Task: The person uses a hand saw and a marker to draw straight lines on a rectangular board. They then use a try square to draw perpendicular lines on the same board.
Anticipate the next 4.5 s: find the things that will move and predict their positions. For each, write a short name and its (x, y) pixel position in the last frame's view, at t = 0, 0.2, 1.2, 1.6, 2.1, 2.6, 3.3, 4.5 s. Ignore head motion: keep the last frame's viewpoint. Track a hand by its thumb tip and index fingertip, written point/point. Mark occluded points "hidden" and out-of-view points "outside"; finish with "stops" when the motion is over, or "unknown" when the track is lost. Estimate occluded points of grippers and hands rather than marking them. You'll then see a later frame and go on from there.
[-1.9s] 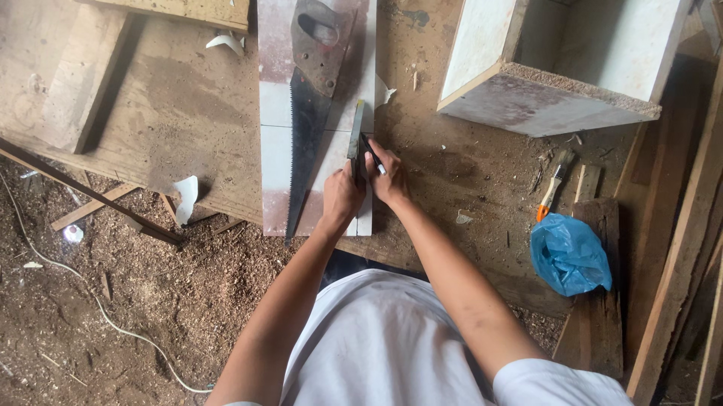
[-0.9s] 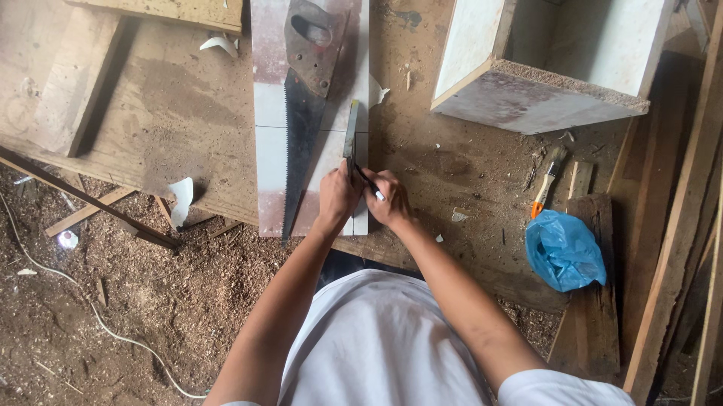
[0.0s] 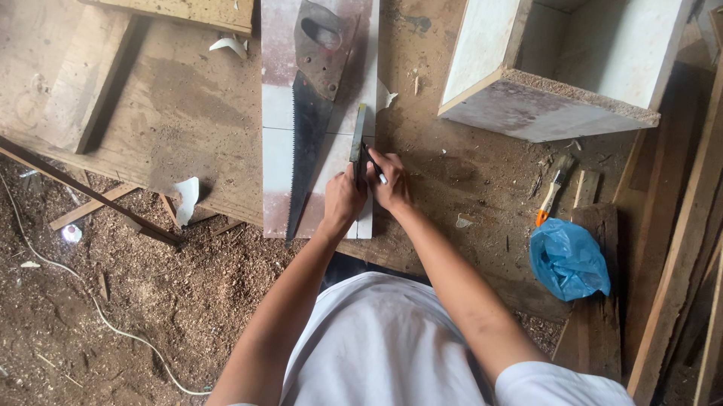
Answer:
black triangular try square: (358, 143) (358, 143) (355, 143) (350, 144) (274, 152) (202, 172) (196, 153) (196, 153)
black marker with white end: (375, 167) (376, 181) (379, 202) (391, 197) (385, 200) (321, 214) (291, 223) (433, 220)
left hand: (363, 172)/(357, 174) (364, 173)/(357, 174) (360, 174)/(358, 168) (349, 168)/(351, 166) (277, 170)/(285, 170) (198, 180)/(205, 179) (263, 215)/(250, 201) (426, 228)/(426, 217)
right hand: (371, 164)/(371, 148) (373, 181)/(370, 166) (377, 203)/(369, 186) (385, 195)/(383, 181) (378, 191)/(378, 178) (334, 220)/(315, 202) (297, 229)/(284, 215) (424, 216)/(419, 208)

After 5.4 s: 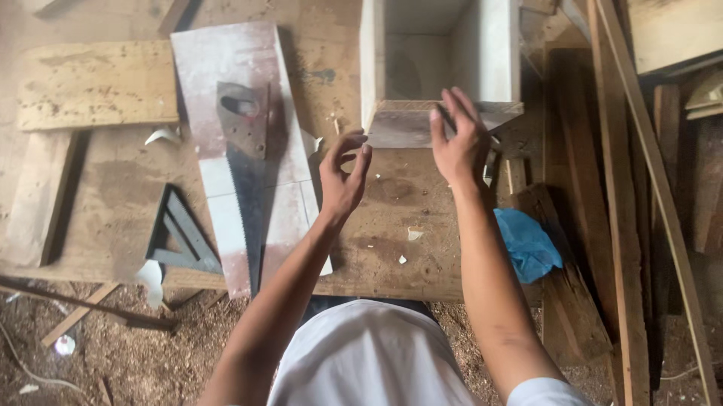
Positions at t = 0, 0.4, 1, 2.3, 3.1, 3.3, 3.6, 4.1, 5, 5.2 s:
black marker with white end: (447, 120) (427, 154) (422, 175) (370, 133) (394, 110) (400, 130) (411, 131) (413, 122) (426, 170) (403, 179)
open white wooden box: (441, 65) (433, 68) (422, 87) (438, 115) (424, 86) (418, 74) (420, 60) (416, 65) (431, 58) (431, 58)
small white marker cap: hidden hidden hidden hidden (383, 126) (385, 138) (395, 130) (394, 126) (401, 178) (380, 184)
left hand: (367, 146)/(365, 141) (379, 151)/(376, 131) (384, 180)/(380, 187) (384, 210)/(384, 210) (391, 174)/(386, 180) (396, 165)/(393, 157) (396, 158)/(389, 155) (397, 159)/(390, 154) (411, 188)/(412, 177) (388, 190)/(389, 186)
right hand: (437, 111)/(449, 90) (415, 150)/(421, 138) (414, 177)/(419, 170) (364, 140)/(369, 135) (385, 124)/(385, 128) (386, 136)/(379, 136) (397, 129)/(389, 126) (398, 126)/(392, 122) (408, 184)/(414, 171) (395, 203)/(397, 187)

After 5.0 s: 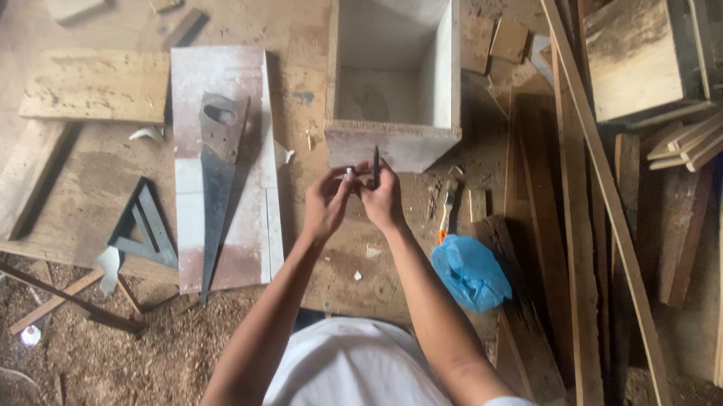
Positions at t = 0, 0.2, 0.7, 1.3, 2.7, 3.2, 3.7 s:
black triangular try square: (141, 228) (141, 228) (141, 228) (141, 228) (101, 237) (65, 221) (50, 208)
black marker with white end: (376, 169) (354, 174) (292, 215) (207, 256) (142, 186) (134, 173) (134, 173)
small white marker cap: (350, 173) (331, 177) (273, 205) (189, 254) (121, 170) (119, 150) (119, 150)
left hand: (350, 177)/(354, 167) (330, 177)/(334, 175) (261, 204)/(265, 204) (173, 259)/(182, 258) (129, 250)/(124, 254) (134, 243)/(118, 224) (150, 195)/(140, 184)
right hand: (350, 175)/(358, 163) (336, 191)/(340, 176) (280, 222)/(280, 215) (195, 267)/(197, 274) (154, 222)/(155, 201) (137, 200)/(127, 186) (211, 134)/(187, 112)

